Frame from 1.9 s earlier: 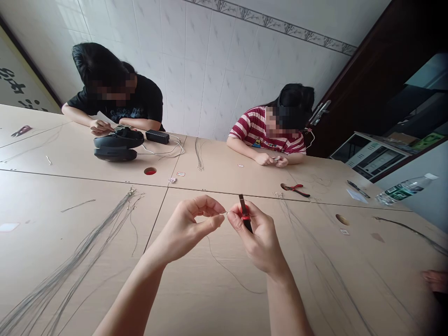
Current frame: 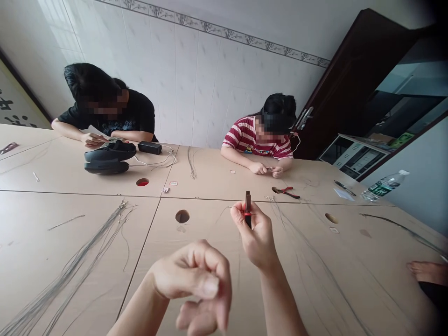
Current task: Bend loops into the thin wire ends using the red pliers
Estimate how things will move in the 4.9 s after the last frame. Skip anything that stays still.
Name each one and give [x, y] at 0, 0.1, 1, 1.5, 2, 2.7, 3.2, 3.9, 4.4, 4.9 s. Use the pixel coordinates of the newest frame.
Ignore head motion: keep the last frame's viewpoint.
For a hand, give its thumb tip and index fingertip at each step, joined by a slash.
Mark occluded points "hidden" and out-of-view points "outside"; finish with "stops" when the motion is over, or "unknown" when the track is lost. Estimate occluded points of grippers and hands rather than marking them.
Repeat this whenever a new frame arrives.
red and black pliers: [248, 211] [251, 210] [243, 229] [243, 230] [253, 217] [244, 212] [236, 217] [227, 236] [238, 225] [239, 223]
thin wire strand: [218, 219] [203, 218] [188, 211] [193, 244] [196, 262] [208, 233] [193, 216] [200, 223] [220, 215] [221, 213]
left hand: [217, 275]/[212, 319] [183, 259]/[157, 334] [149, 188]/[161, 176] [195, 190]/[212, 194] [222, 223]/[229, 263] [205, 255]/[200, 301] [140, 191]/[158, 174] [183, 188]/[205, 187] [214, 202]/[225, 219] [210, 214]/[216, 222]
right hand: [234, 208]/[236, 218] [237, 206]/[238, 217] [227, 224]/[226, 235] [227, 225]/[227, 239] [242, 212]/[240, 222] [236, 205]/[235, 213] [224, 211]/[221, 219] [213, 229]/[214, 236] [225, 218]/[224, 225] [226, 215]/[226, 222]

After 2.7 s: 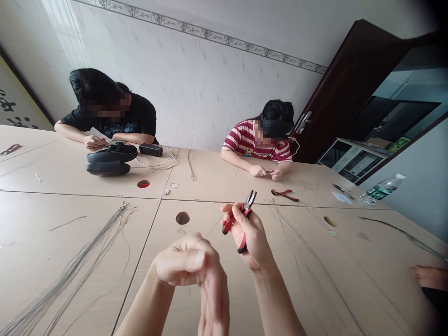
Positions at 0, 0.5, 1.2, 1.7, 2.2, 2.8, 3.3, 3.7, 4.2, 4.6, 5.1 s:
red and black pliers: [244, 214] [236, 218] [227, 237] [238, 226] [238, 225] [236, 225] stops
thin wire strand: [209, 233] [195, 217] [202, 223] [221, 216] [222, 215] [220, 215] stops
left hand: [207, 253]/[202, 298] [144, 192]/[162, 175] [185, 190]/[207, 189] [215, 204]/[225, 220] [211, 215]/[217, 223] [212, 215]/[212, 224] stops
right hand: [236, 207]/[235, 214] [225, 212]/[222, 221] [214, 229]/[214, 236] [225, 219]/[225, 226] [226, 217]/[226, 223] [224, 215]/[225, 224] stops

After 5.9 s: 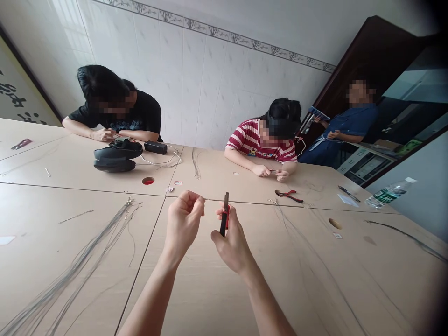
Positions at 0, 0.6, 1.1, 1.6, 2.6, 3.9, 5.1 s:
thin wire strand: [205, 200] [208, 200] [212, 202] [214, 203] [216, 206] [217, 209] [218, 210]
left hand: [201, 199]/[201, 207] [204, 200]/[204, 208] [212, 204]/[212, 211] [213, 205]/[213, 211] [212, 211]/[216, 212] [214, 211]/[215, 217] [215, 212]/[214, 217]
right hand: [215, 233]/[218, 209] [217, 235]/[212, 208] [219, 232]/[213, 214] [221, 232]/[216, 218] [222, 229]/[217, 217] [226, 226]/[221, 217] [227, 224]/[223, 216]

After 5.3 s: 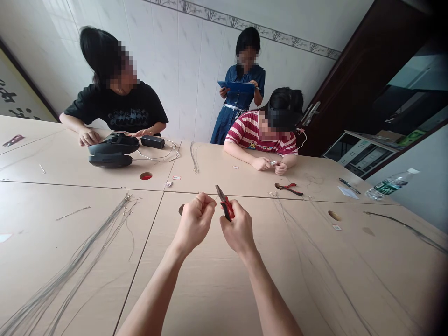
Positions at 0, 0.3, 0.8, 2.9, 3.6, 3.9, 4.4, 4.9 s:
red and black pliers: [225, 204] [225, 204] [222, 206] [256, 205] [248, 208] [240, 214] [232, 228] [248, 219]
thin wire strand: [216, 204] [215, 204] [212, 196] [192, 258] [213, 215] [175, 281] [181, 271] [182, 272]
left hand: [213, 207]/[212, 212] [212, 207]/[213, 211] [212, 198]/[210, 205] [151, 206]/[166, 192] [209, 227]/[208, 285] [149, 178]/[167, 181] [149, 177]/[176, 167] [208, 194]/[227, 198]
right hand: [226, 218]/[221, 211] [225, 219]/[221, 211] [222, 220]/[219, 211] [240, 203]/[242, 210] [234, 207]/[235, 214] [225, 212]/[228, 220] [217, 224]/[222, 234] [229, 216]/[232, 227]

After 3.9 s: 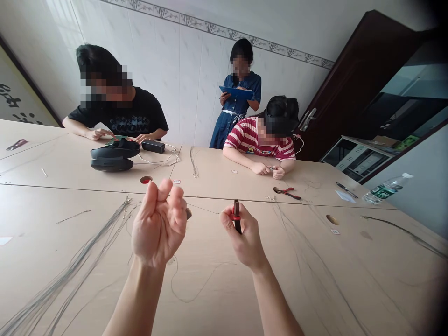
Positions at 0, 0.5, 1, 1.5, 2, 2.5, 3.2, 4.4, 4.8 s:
red and black pliers: [237, 217] [230, 229] [245, 220] [245, 220] [250, 220] [250, 217] [245, 216] [245, 222] [249, 216]
thin wire strand: [175, 280] [180, 270] [181, 272] [181, 274] [184, 277] [188, 278] [192, 275] stops
left hand: [151, 182]/[168, 184] [151, 181]/[177, 171] [207, 197]/[225, 200] [216, 214]/[215, 224] [221, 214]/[221, 224] [220, 221]/[220, 218] [215, 215]/[216, 223] [220, 219]/[219, 222] [216, 217]/[217, 227]
right hand: [224, 214]/[226, 223] [215, 226]/[220, 236] [226, 218]/[230, 229] [228, 218]/[230, 228] [231, 217]/[233, 226] [230, 214]/[231, 224] [228, 216]/[229, 225] [228, 216]/[230, 225] [235, 214]/[230, 212]

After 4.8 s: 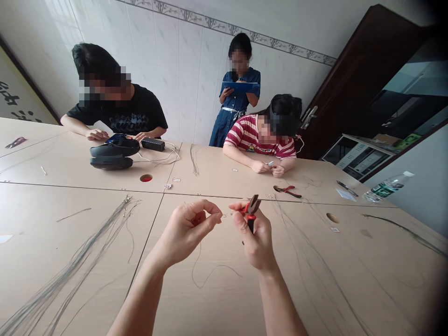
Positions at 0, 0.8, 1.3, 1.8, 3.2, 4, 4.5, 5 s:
right hand: [235, 213]/[231, 211] [227, 214]/[228, 225] [232, 211]/[234, 220] [232, 211]/[235, 221] [231, 212]/[234, 225] [231, 209]/[233, 221] [228, 210]/[228, 221] [234, 211]/[236, 223]

